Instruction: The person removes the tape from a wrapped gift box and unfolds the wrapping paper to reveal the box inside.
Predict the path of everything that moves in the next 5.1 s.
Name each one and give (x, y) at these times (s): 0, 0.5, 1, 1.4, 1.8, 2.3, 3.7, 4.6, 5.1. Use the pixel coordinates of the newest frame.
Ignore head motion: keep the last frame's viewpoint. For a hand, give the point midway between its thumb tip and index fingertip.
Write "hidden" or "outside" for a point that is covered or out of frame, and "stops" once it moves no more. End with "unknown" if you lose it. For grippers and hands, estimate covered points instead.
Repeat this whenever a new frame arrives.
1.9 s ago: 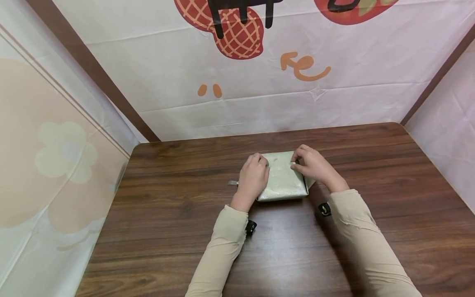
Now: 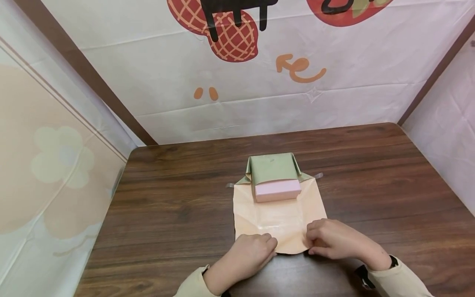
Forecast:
left hand: (262, 251) (257, 242) (257, 233) unknown
right hand: (300, 250) (293, 246) (288, 229) (288, 228) unknown

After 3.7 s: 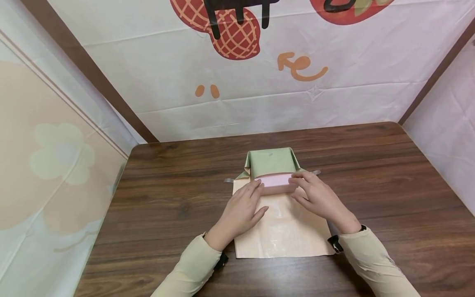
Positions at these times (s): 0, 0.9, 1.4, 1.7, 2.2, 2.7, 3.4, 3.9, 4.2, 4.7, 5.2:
left hand: (255, 194) (243, 168) (234, 164) (235, 161) (237, 156) (237, 156) (234, 162) (236, 179) (237, 182) (236, 183) (237, 196)
right hand: (281, 187) (278, 170) (281, 155) (283, 149) (279, 146) (279, 149) (279, 155) (286, 171) (287, 174) (288, 180) (290, 195)

